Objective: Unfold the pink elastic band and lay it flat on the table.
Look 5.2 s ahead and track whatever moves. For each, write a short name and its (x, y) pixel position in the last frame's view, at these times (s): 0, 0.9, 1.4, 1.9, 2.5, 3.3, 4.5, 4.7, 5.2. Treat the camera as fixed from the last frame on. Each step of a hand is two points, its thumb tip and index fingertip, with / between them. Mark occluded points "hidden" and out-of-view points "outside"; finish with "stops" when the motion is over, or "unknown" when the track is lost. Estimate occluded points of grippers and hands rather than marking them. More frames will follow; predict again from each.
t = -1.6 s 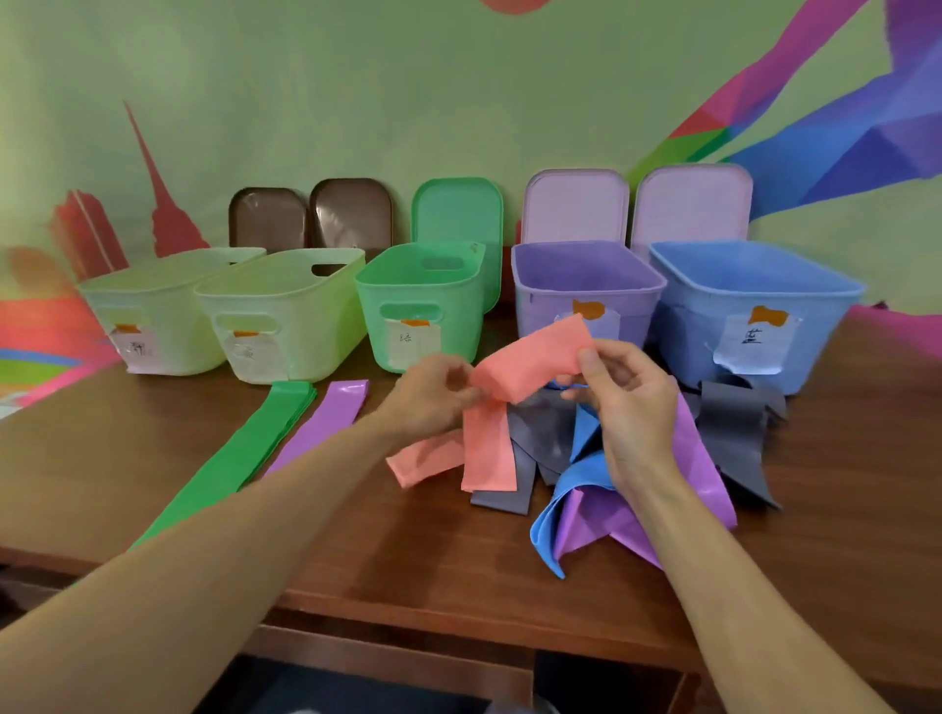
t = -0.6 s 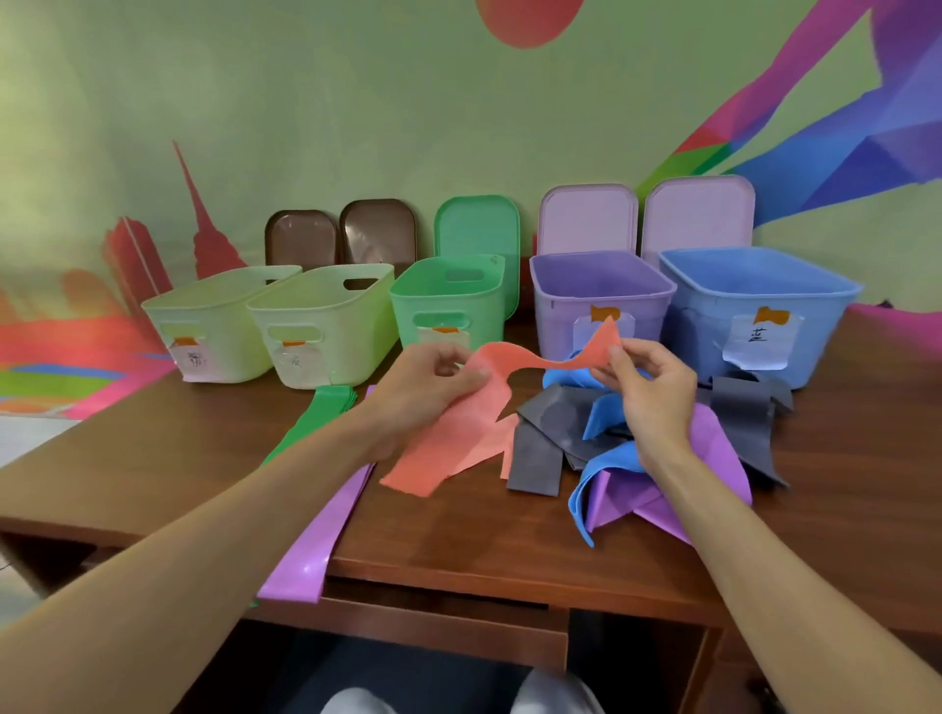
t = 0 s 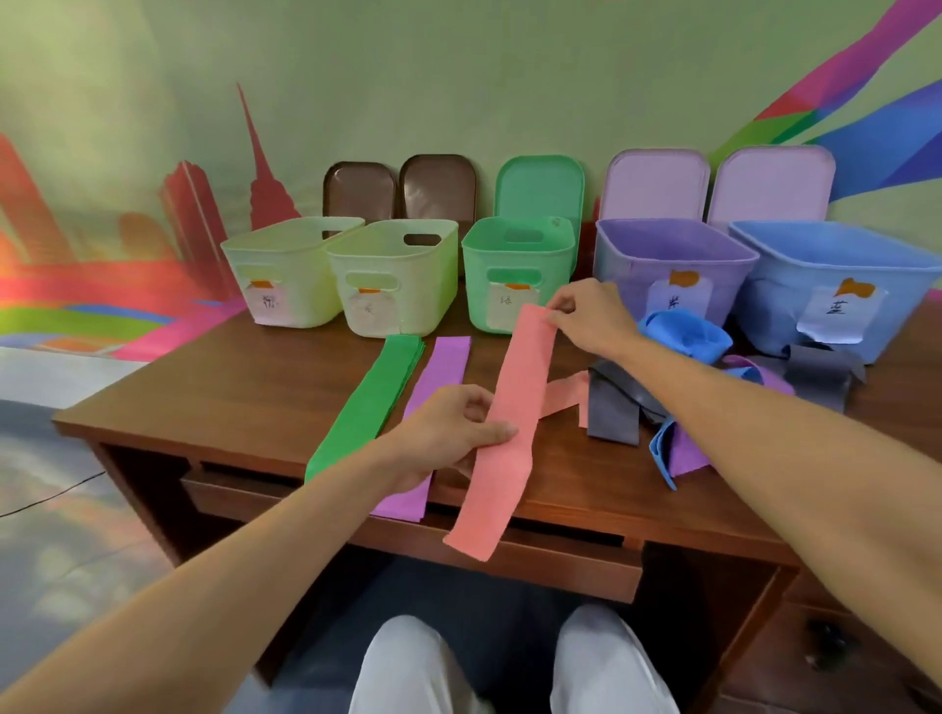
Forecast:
pink elastic band: (514, 417) (498, 419) (490, 414) (496, 428) (496, 428) (496, 428) (496, 428) (496, 428) hidden
pink elastic band: (567, 393) (567, 393) (567, 393) (560, 380) (604, 335) (669, 321) (569, 385) (540, 392) (496, 413)
left hand: (521, 424)/(513, 411) (489, 431)/(479, 400) (492, 430)/(494, 406) (495, 440)/(502, 422) (564, 367)/(572, 350) (629, 380)/(632, 370) (563, 384)/(551, 388) (527, 402)/(518, 406) (485, 433)/(481, 423)
right hand: (546, 311)/(546, 310) (512, 337)/(512, 337) (510, 336)/(521, 337) (559, 360)/(561, 363) (629, 266)/(626, 270) (708, 224)/(710, 226) (683, 298)/(676, 295) (644, 303)/(630, 301) (526, 315)/(520, 314)

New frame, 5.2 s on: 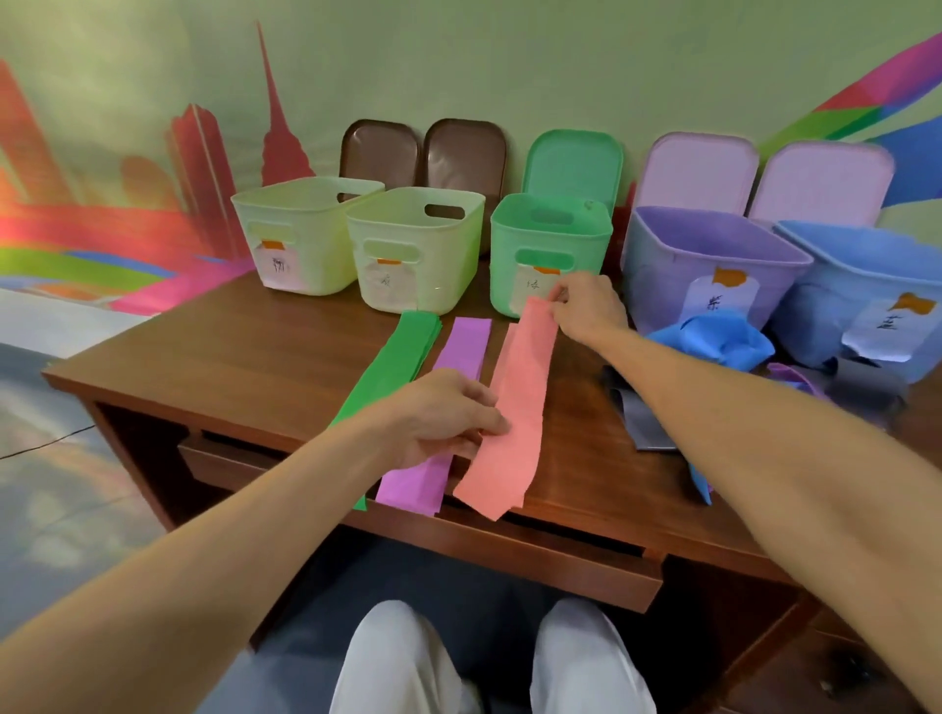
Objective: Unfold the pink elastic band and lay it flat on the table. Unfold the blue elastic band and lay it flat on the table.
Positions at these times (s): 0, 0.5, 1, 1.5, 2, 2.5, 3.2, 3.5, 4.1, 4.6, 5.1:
pink elastic band: (520, 405) (512, 412) (510, 416) (505, 437) stops
blue elastic band: (701, 483) (701, 483) (701, 483) (701, 483) (707, 412) (747, 356) (822, 332) (852, 326) (827, 350) (776, 339) (629, 373)
left hand: (511, 427)/(505, 415) (507, 421)/(493, 407) (500, 424)/(490, 398) (651, 459)/(636, 436) (658, 400)/(667, 399) (687, 339)/(681, 335) (784, 375)/(770, 351) (788, 332)/(799, 324) (770, 382)/(758, 370) (746, 343)/(735, 341) (620, 370)/(618, 380)
right hand: (554, 302)/(548, 300) (535, 319)/(526, 319) (543, 317)/(538, 317) (679, 354)/(669, 358) (727, 372)/(712, 379) (734, 334)/(743, 330) (842, 314)/(825, 294) (883, 301)/(884, 285) (875, 316)/(892, 302) (811, 331)/(819, 321) (730, 319)/(729, 321)

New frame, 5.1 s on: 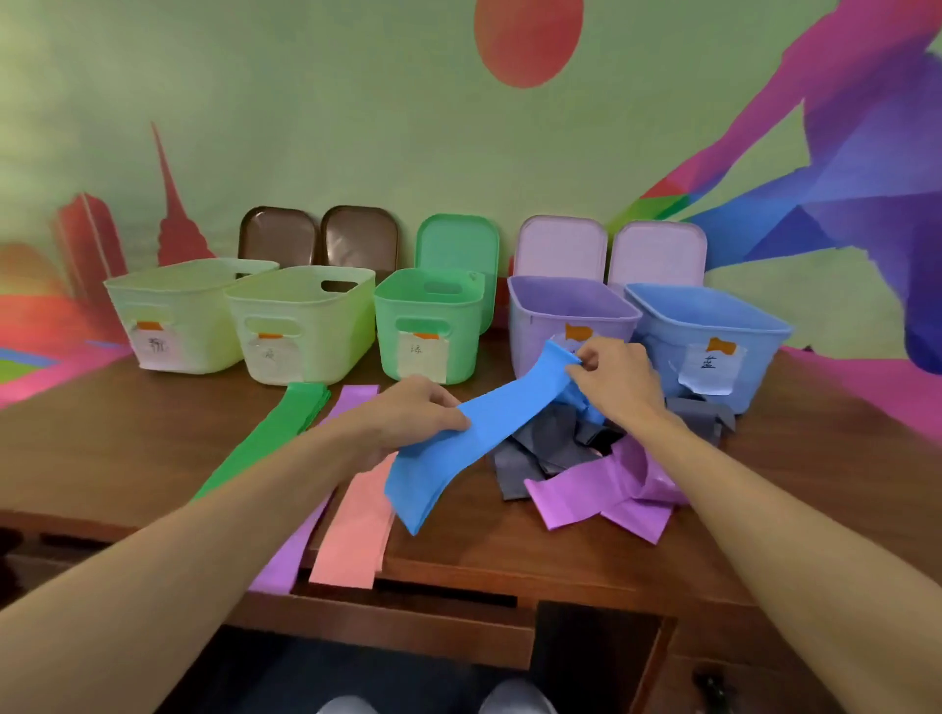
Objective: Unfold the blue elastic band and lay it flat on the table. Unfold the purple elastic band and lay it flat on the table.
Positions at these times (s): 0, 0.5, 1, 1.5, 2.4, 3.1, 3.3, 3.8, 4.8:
blue elastic band: (480, 424) (299, 437) (188, 464) (181, 481) (181, 462) stops
purple elastic band: (580, 492) (580, 492) (580, 492) (580, 492) (580, 492) (583, 490) (567, 489) (571, 447) (615, 387)
left hand: (470, 422)/(468, 431) (290, 428)/(277, 440) (156, 463)/(161, 465) (159, 476)/(144, 469) (432, 457)/(440, 452) (544, 497)/(549, 470) (537, 484)/(544, 456) (538, 428)/(543, 421) (604, 420)/(606, 417)
right hand: (575, 368)/(575, 370) (404, 355)/(408, 349) (271, 372)/(279, 371) (262, 385)/(274, 384) (504, 388)/(504, 391) (609, 430)/(607, 432) (578, 457)/(585, 454) (583, 448)/(579, 439) (654, 280)/(658, 275)

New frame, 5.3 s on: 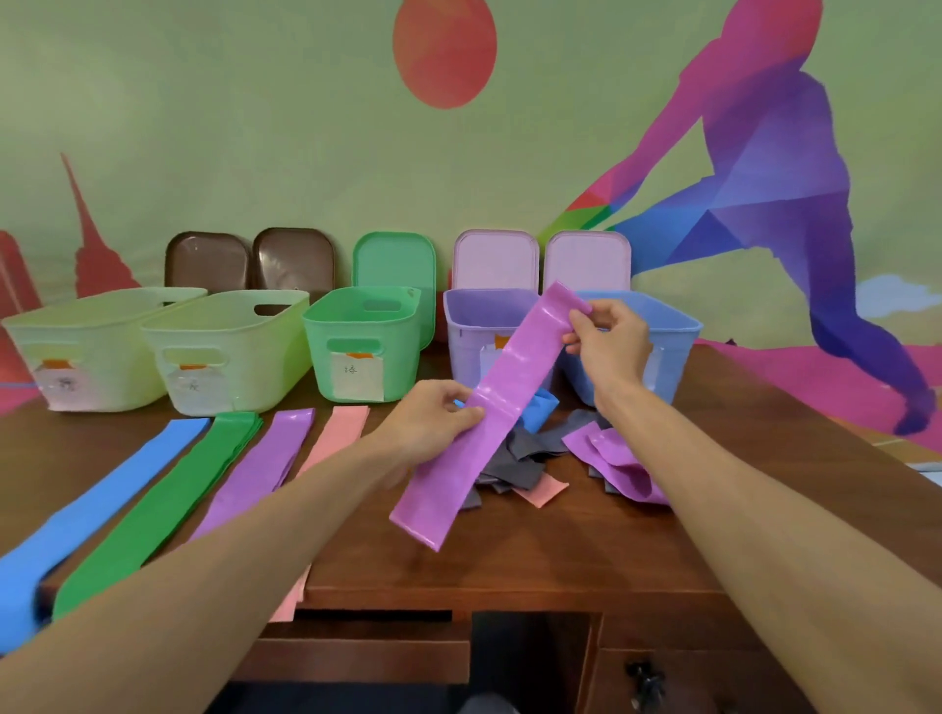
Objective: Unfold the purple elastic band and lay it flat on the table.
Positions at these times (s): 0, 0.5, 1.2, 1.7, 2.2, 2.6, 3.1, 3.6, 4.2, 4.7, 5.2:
purple elastic band: (495, 409) (397, 453) (275, 493) (282, 508) (260, 514) (253, 474) stops
purple elastic band: (617, 462) (617, 462) (617, 462) (617, 462) (617, 462) (617, 462) (617, 462) (622, 478) (656, 484) (662, 427) (606, 431)
left hand: (483, 404)/(486, 404) (361, 466)/(360, 485) (221, 501)/(220, 511) (224, 518)/(220, 498) (231, 511)/(233, 482) (320, 501)/(335, 481) (528, 500)/(542, 491) (592, 473)/(604, 466) (631, 480)/(627, 467) (664, 428)/(651, 433) (605, 416)/(585, 414)
right hand: (576, 313)/(579, 311) (479, 351)/(480, 347) (307, 386)/(315, 378) (298, 410)/(305, 405) (293, 408)/(300, 386) (408, 423)/(402, 419) (637, 416)/(629, 412) (622, 451)/(609, 428) (696, 412)/(691, 402) (712, 418)/(700, 405) (692, 422)/(696, 410)

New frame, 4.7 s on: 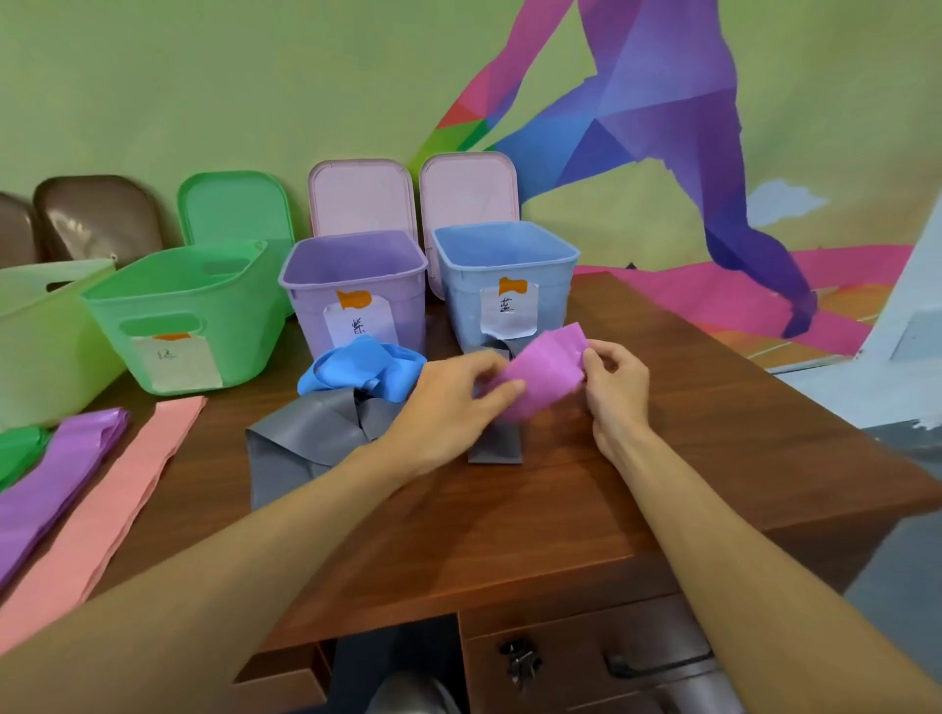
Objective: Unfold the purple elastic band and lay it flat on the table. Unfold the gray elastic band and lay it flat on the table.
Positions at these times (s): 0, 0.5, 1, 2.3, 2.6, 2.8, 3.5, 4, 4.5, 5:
purple elastic band: (539, 374) (476, 388) (356, 435) outside outside outside outside stops
gray elastic band: (308, 433) (308, 433) (308, 433) (308, 433) (308, 433) (308, 433) (308, 433) (302, 430) (311, 410) (330, 376)
left hand: (523, 382)/(512, 389) (460, 375)/(442, 375) (311, 443)/(301, 459) outside outside outside (56, 545)/(80, 521) (256, 445)/(262, 424) (257, 431)/(235, 406) (272, 421)/(283, 423)
right hand: (591, 356)/(579, 343) (570, 363)/(572, 350) (476, 355)/(473, 346) (85, 399)/(80, 396) (90, 412)/(95, 408) (89, 414)/(90, 414) (203, 386)/(201, 384) (360, 432)/(362, 436) (380, 418)/(372, 424) (421, 359)/(412, 352)

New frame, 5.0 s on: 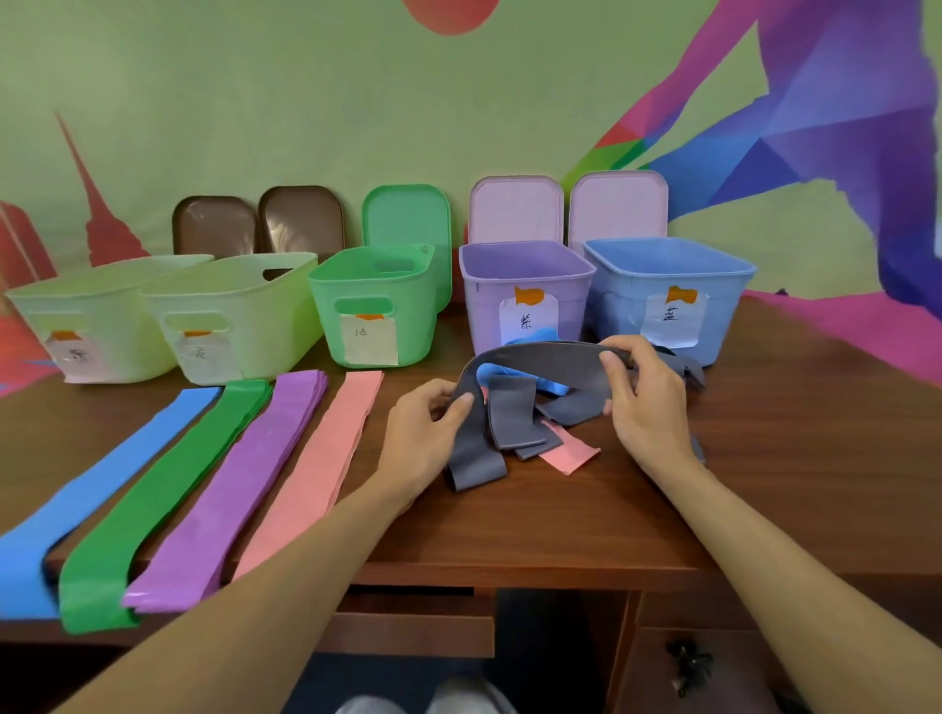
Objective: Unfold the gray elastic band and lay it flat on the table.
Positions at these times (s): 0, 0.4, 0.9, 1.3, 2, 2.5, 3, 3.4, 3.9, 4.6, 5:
gray elastic band: (527, 358) (525, 402) (465, 443) (427, 451) (405, 466) (394, 457) stops
gray elastic band: (514, 412) (514, 412) (514, 412) (514, 412) (514, 412) (514, 412) (514, 412) (516, 408) (522, 409) (578, 360) (589, 361)
left hand: (466, 394)/(473, 397) (475, 408)/(471, 417) (432, 509)/(430, 504) (405, 508)/(411, 489) (383, 496)/(389, 460) (402, 476)/(413, 456) (496, 439)/(503, 428) (499, 416)/(498, 396) (495, 398)/(502, 390) (518, 374)/(498, 374) (522, 399)/(510, 373)
right hand: (606, 353)/(597, 345) (602, 329)/(607, 322) (527, 314)/(525, 305) (442, 330)/(442, 325) (414, 375)/(426, 366) (441, 351)/(438, 357) (570, 374)/(560, 373) (558, 403)/(556, 398) (544, 408)/(542, 404) (683, 340)/(669, 336) (703, 342)/(692, 336)

